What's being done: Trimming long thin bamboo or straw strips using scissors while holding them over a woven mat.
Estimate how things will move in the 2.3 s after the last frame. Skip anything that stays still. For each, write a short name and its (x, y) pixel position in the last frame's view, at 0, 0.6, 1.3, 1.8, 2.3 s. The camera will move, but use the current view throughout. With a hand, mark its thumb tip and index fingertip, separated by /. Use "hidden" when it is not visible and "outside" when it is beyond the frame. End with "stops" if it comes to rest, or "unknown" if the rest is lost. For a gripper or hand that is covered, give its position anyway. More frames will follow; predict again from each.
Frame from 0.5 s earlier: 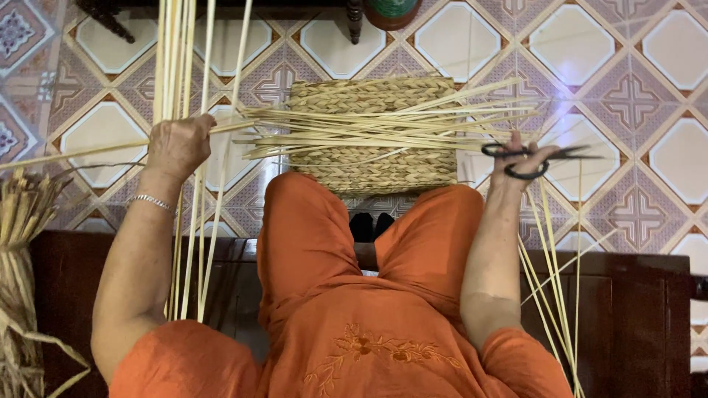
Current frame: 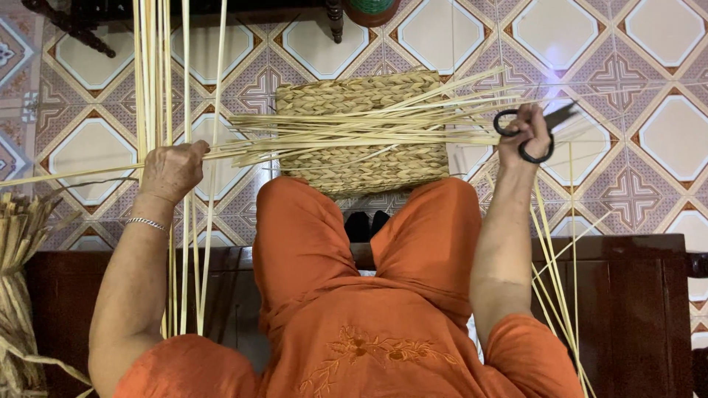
black scissors: (538, 125) (516, 148) (488, 160) (508, 165) (488, 167)
small bunch of long bamboo strips: (221, 154) (223, 154) (289, 116) (292, 121) (284, 113)
left hand: (193, 148)/(202, 151) (280, 133)/(278, 134) (420, 146)/(423, 139) (423, 153)/(421, 149) (411, 139)/(419, 127)
right hand: (542, 108)/(534, 106) (504, 132)/(510, 128) (475, 150)/(481, 139) (485, 149)/(499, 143) (499, 162)/(476, 154)

